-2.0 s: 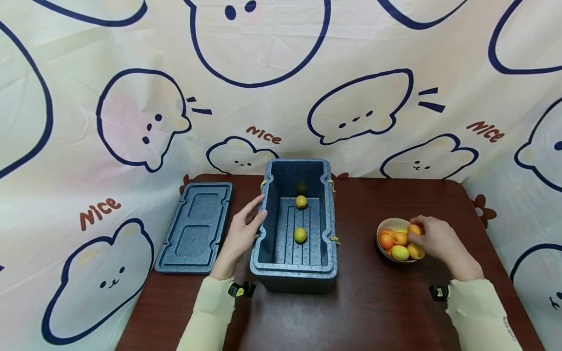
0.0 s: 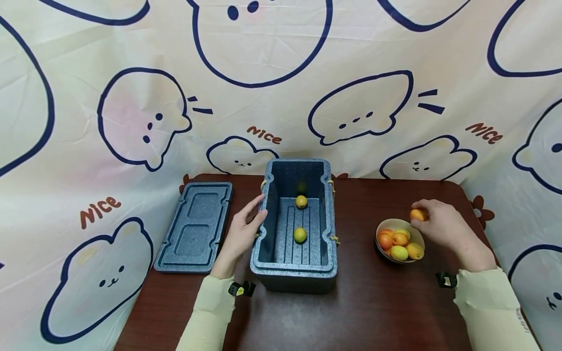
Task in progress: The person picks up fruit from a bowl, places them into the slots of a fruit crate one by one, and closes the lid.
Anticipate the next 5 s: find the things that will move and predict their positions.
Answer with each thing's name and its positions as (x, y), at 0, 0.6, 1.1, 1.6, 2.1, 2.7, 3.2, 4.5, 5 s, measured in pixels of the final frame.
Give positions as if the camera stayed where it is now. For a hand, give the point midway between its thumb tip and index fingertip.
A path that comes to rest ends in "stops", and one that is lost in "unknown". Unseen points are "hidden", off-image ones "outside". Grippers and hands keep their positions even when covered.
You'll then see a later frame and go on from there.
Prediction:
orange-red peach: (418, 214) (416, 210) (412, 206) (411, 204) (410, 202) (405, 201) (396, 197) (362, 192) (348, 188)
right hand: (406, 215) (404, 210) (400, 206) (400, 204) (397, 203) (391, 201) (384, 198) (350, 193) (336, 190)

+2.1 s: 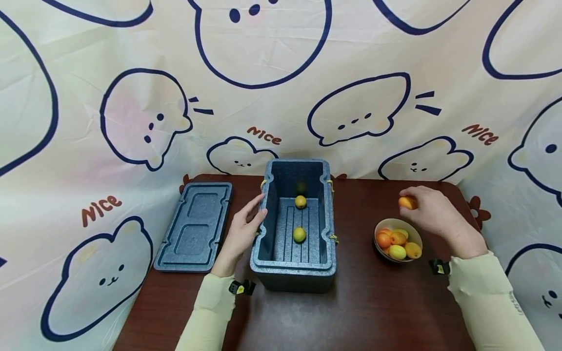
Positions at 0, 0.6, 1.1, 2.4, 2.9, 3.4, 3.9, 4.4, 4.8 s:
orange-red peach: (407, 202) (402, 200) (394, 197) (361, 191) (347, 187) (337, 185) (329, 185) (317, 185) (311, 187)
right hand: (395, 202) (389, 200) (382, 198) (349, 192) (335, 189) (326, 187) (317, 188) (306, 188) (300, 190)

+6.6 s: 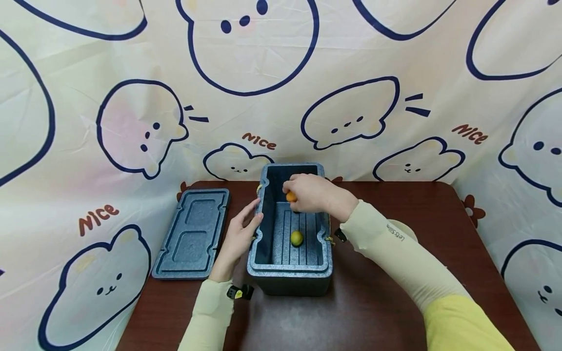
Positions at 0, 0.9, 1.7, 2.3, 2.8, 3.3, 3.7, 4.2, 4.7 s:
orange-red peach: (292, 196) (311, 206) stops
right hand: (281, 201) (295, 193) (355, 184) (385, 208) (400, 228) (393, 238) (390, 239) (385, 236) (383, 235)

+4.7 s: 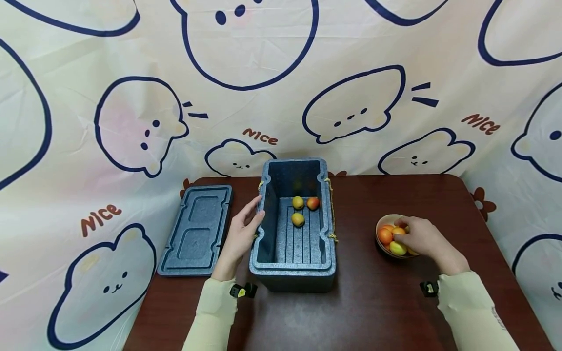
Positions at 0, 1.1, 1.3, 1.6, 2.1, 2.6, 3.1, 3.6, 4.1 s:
orange-red peach: (400, 233) (402, 230) (403, 230) (402, 230) (402, 226) (399, 225) (401, 225) (401, 219) (395, 211)
right hand: (388, 231) (391, 228) (392, 229) (392, 228) (391, 224) (389, 223) (390, 223) (391, 217) (385, 210)

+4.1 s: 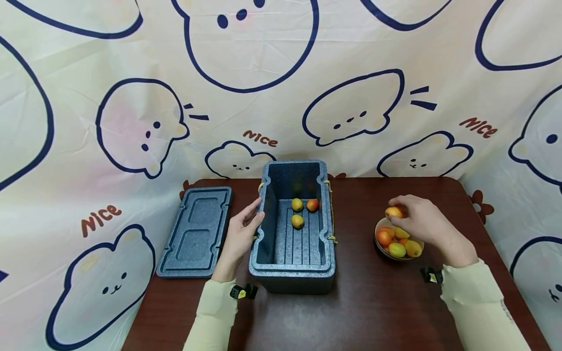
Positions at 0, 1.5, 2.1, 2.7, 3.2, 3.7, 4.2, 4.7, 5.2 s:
orange-red peach: (394, 213) (373, 202) (369, 203) (364, 200) (357, 199) (351, 196) (343, 194) (335, 194) (326, 195)
right hand: (384, 212) (361, 202) (358, 201) (352, 200) (345, 199) (339, 197) (331, 196) (322, 196) (314, 197)

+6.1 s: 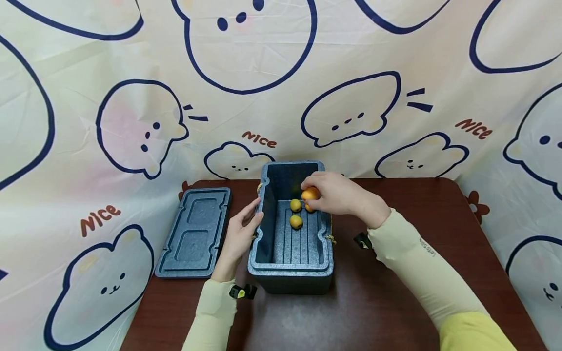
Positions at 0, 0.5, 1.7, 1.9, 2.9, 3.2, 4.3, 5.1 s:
orange-red peach: (310, 195) (304, 196) (295, 198) (293, 198) (294, 229) stops
right hand: (298, 198) (291, 198) (280, 201) (278, 202) (292, 196) (316, 186) (391, 218) (385, 231)

